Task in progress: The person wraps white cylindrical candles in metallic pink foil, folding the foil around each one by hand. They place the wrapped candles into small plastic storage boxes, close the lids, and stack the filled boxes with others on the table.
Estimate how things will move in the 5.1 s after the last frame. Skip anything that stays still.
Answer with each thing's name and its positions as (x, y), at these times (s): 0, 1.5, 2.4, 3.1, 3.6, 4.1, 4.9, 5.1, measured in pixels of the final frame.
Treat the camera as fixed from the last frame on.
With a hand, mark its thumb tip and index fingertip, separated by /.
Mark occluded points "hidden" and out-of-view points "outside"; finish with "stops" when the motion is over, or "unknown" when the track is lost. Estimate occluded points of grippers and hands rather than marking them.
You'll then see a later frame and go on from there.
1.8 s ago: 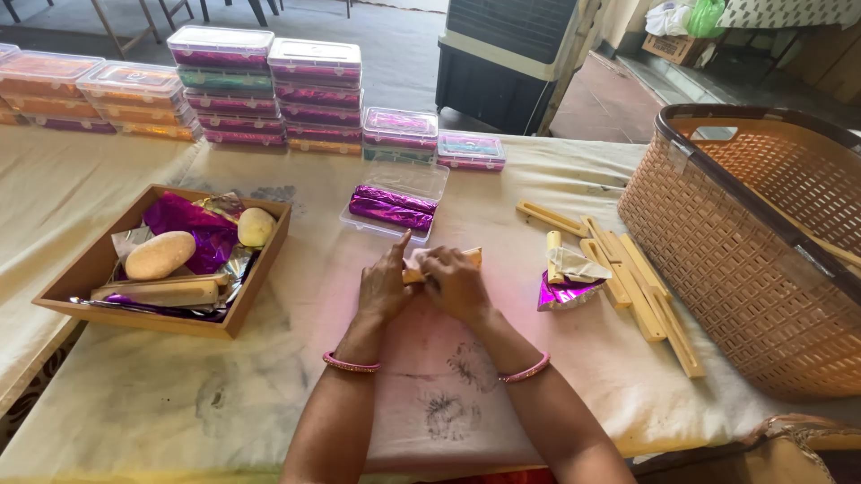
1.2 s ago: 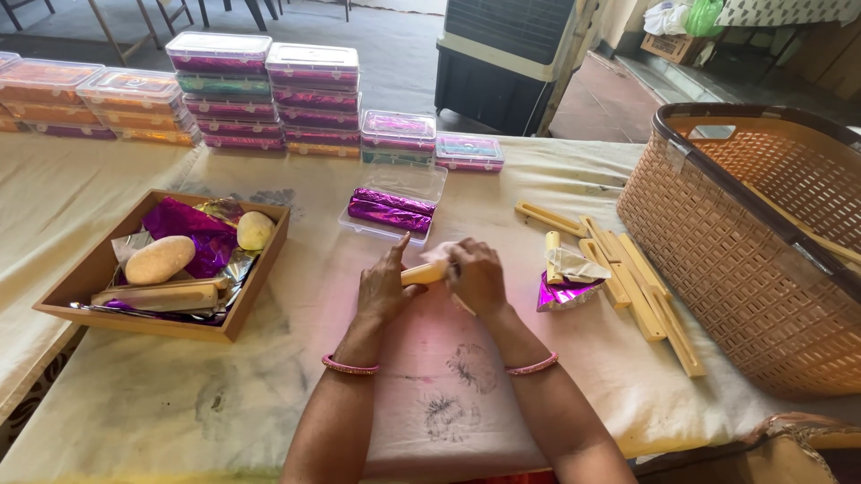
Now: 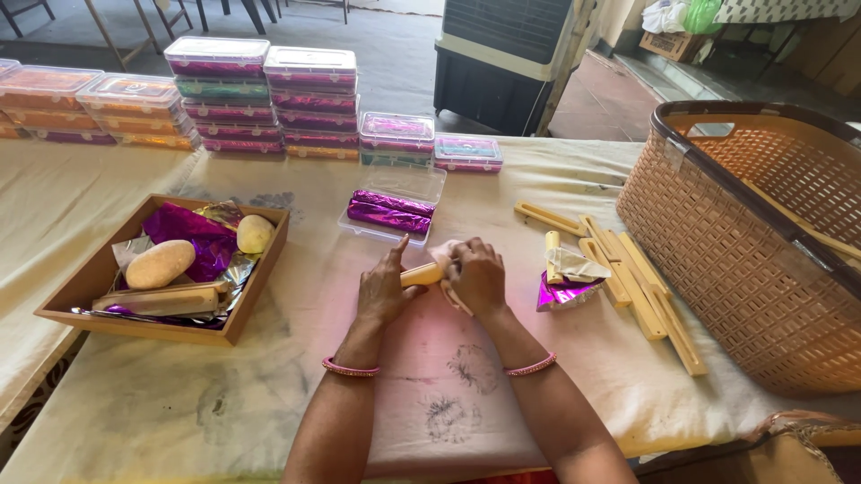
peach wiping cloth: (448, 257) (450, 264) (446, 241) (440, 239) (451, 231) (433, 248) (439, 262) (411, 274)
yellow grooved mold half: (433, 272) (433, 274) (429, 258) (428, 256) (432, 261) (428, 254) (428, 254) (418, 242)
yellow grooved mold half: (433, 277) (437, 278) hidden hidden hidden hidden hidden (443, 258)
left hand: (426, 291)/(404, 233) (429, 281)/(429, 259) (416, 255)/(428, 247) (405, 246)/(426, 252) (414, 250)/(430, 257) (405, 247)/(419, 258) (411, 250)/(426, 255) (390, 241)/(409, 254)
right hand: (452, 264)/(455, 254) (460, 257)/(458, 253) (448, 254)/(444, 242) (439, 267)/(436, 255) (451, 253)/(449, 242) (438, 257)/(438, 235) (438, 258)/(441, 245) (410, 284)/(407, 276)

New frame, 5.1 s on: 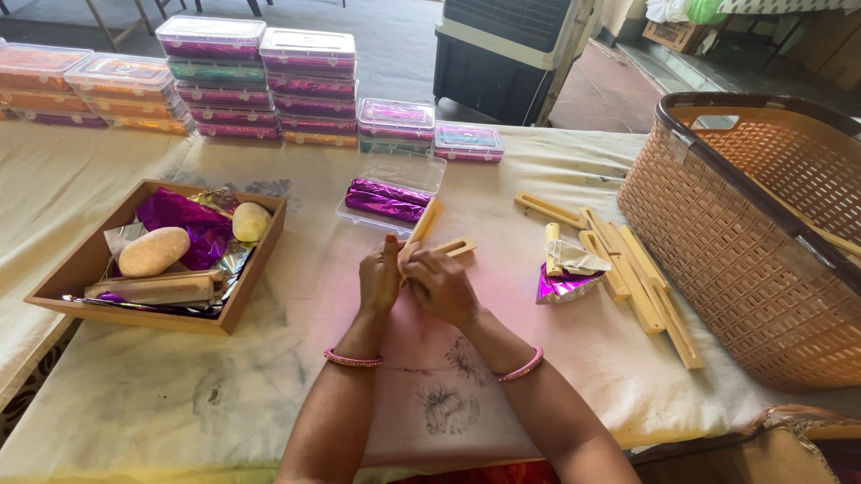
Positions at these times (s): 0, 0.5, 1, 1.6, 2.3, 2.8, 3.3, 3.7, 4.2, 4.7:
peach wiping cloth: (412, 268) (438, 256) (454, 253) (446, 252) (444, 249) (439, 257) (436, 258) (429, 247) (429, 246) (403, 297)
yellow grooved mold half: (418, 235) (428, 249) (434, 252) (432, 251) (427, 254) (423, 253) (377, 241) (365, 255) stops
yellow grooved mold half: (444, 251) hidden hidden hidden hidden hidden (425, 263) (417, 246) (414, 282) (396, 257)
left hand: (391, 233)/(409, 247) (410, 240)/(420, 262) (420, 245)/(425, 256) (420, 245)/(428, 246) (411, 243)/(424, 254) (409, 237)/(419, 261) (376, 247)/(368, 246) (410, 244)/(400, 235) (412, 241)/(430, 239) (382, 232)/(396, 225)
right hand: (410, 277)/(408, 270) (438, 256)/(438, 247) (454, 243)/(457, 235) (444, 249)/(444, 237) (445, 250)/(444, 237) (437, 253)/(434, 243) (421, 276)/(422, 242) (419, 255)/(426, 244) (427, 261)/(425, 245) (402, 289)/(399, 278)

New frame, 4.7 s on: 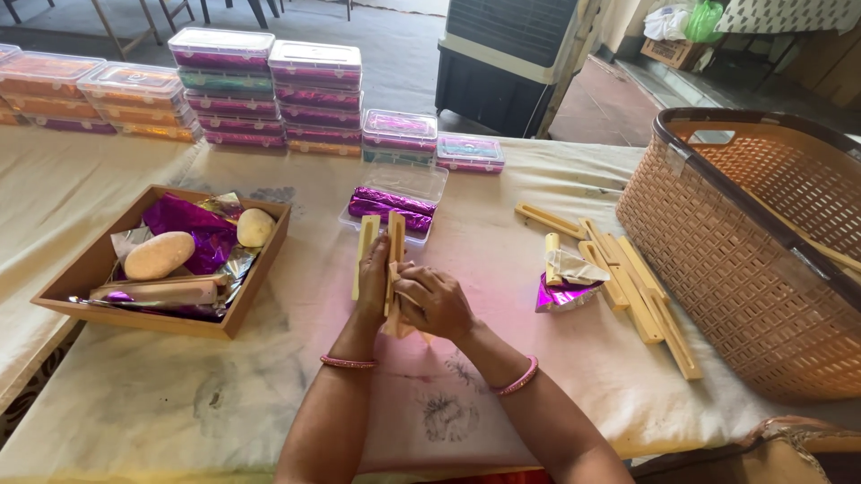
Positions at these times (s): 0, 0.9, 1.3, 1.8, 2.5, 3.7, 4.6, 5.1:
peach wiping cloth: (401, 302) (428, 284) (415, 293) (404, 307) (408, 314) (411, 311) (427, 298) (414, 308)
yellow grooved mold half: (394, 263) (410, 276) (405, 273) (395, 269) (400, 273) (399, 272) (410, 279) (401, 273)
left hand: (381, 239)/(395, 232) (411, 247)/(422, 232) (402, 245)/(418, 240) (389, 243)/(402, 245) (395, 246)/(408, 247) (395, 247)/(407, 238) (413, 252)/(427, 240) (398, 248)/(409, 237)
right hand: (400, 294)/(397, 284) (421, 278)/(420, 261) (410, 286)/(412, 276) (399, 301)/(396, 293) (403, 300)/(403, 295) (404, 299)/(406, 292) (422, 276)/(425, 265) (409, 295)/(410, 286)

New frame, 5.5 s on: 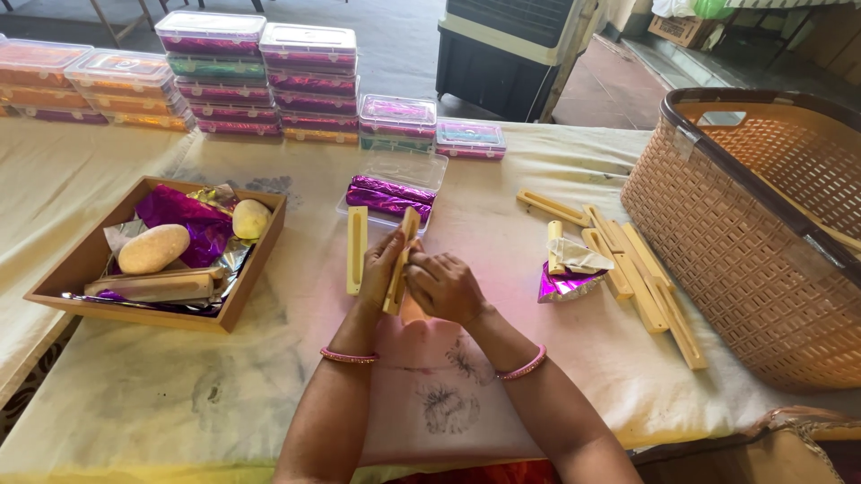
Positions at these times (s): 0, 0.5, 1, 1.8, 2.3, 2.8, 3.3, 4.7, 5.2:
peach wiping cloth: (414, 296) (421, 290) (432, 288) (426, 279) (412, 260) (421, 248) (451, 234) (413, 250) (480, 238)
yellow grooved mold half: (357, 249) (357, 249) (357, 249) (343, 239) (366, 227) (416, 245) (429, 260) (388, 238) (444, 263)
yellow grooved mold half: (401, 261) (408, 265) (415, 266) (377, 244) (376, 225) (422, 242) (435, 260) (395, 236) (451, 262)
left hand: (399, 234)/(409, 221) (407, 236)/(417, 225) (420, 240)/(436, 230) (382, 242)/(352, 226) (387, 234)/(372, 228) (404, 234)/(404, 216) (429, 246)/(437, 232) (387, 235)/(383, 211) (446, 257)/(448, 231)
right hand: (408, 280)/(411, 271) (413, 277)/(418, 267) (426, 261)/(427, 250) (422, 266)/(424, 260) (412, 262)/(410, 251) (424, 252)/(424, 239) (451, 231)/(451, 209) (424, 261)/(420, 239) (494, 223)/(495, 210)

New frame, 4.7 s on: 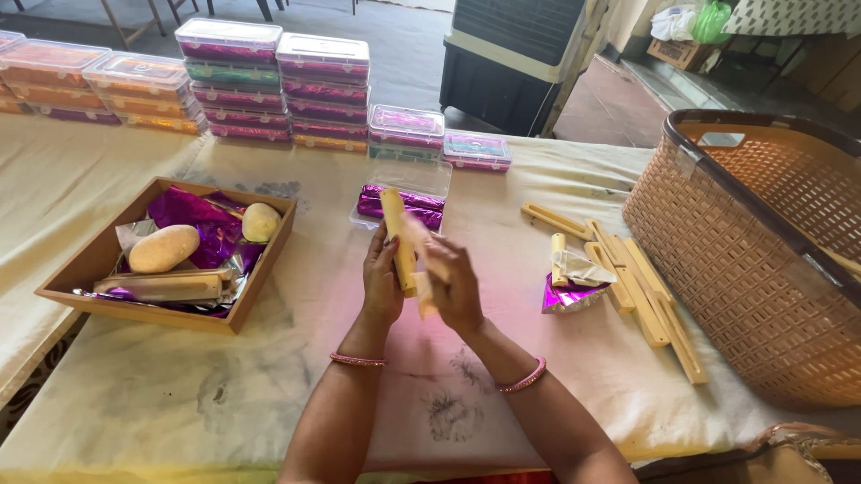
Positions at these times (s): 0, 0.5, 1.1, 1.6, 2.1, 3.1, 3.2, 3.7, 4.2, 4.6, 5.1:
peach wiping cloth: (421, 255) (486, 246) (439, 259) (447, 252) (450, 245) (421, 252) (419, 255) (462, 266) (443, 288) (456, 239) (453, 275)
yellow grooved mold half: (397, 243) (451, 269) (410, 250) (418, 261) (430, 268) (438, 264) (438, 263) (445, 278) stops
yellow grooved mold half: (402, 242) (457, 269) (412, 246) (414, 247) (430, 263) (438, 259) (438, 258) (444, 272) stops
left hand: (394, 241)/(391, 217) (452, 264)/(454, 238) (416, 249)/(397, 229) (414, 251)/(382, 220) (425, 277)/(421, 257) (420, 270)/(398, 218) (414, 264)/(398, 217) (434, 293)/(422, 223) (434, 284)/(423, 223) (436, 295)/(428, 229) (435, 294)/(422, 223)
right hand: (432, 267)/(428, 245) (501, 232)/(502, 218) (440, 276)/(438, 247) (457, 264)/(455, 247) (467, 258)/(464, 244) (424, 268)/(419, 248) (410, 279)/(402, 258) (474, 246)/(476, 246) (446, 264)/(448, 257) (466, 254)/(459, 242) (452, 254)/(459, 251)

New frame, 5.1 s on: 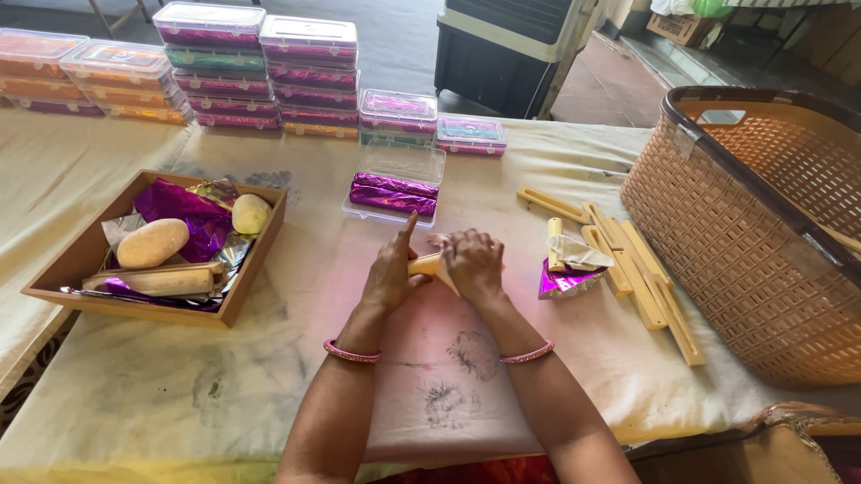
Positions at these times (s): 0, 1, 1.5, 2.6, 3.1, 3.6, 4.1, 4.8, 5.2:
peach wiping cloth: (447, 262) (464, 234) (439, 263) (450, 250) (441, 264) (437, 265) (430, 274) (426, 283) (482, 238)
left hand: (429, 282)/(413, 211) (429, 282)/(420, 218) (427, 282)/(415, 213) (431, 281)/(421, 220) (426, 280)/(422, 223) (431, 277)/(423, 224) (421, 276)/(418, 216) (413, 258)/(418, 210) (426, 278)/(423, 252)
right hand: (445, 241)/(452, 238) (464, 241)/(466, 222) (440, 245)/(449, 241) (456, 240)/(454, 231) (441, 248)/(441, 236) (436, 249)/(438, 239) (421, 261)/(424, 246) (412, 259)/(417, 244) (473, 230)/(490, 215)

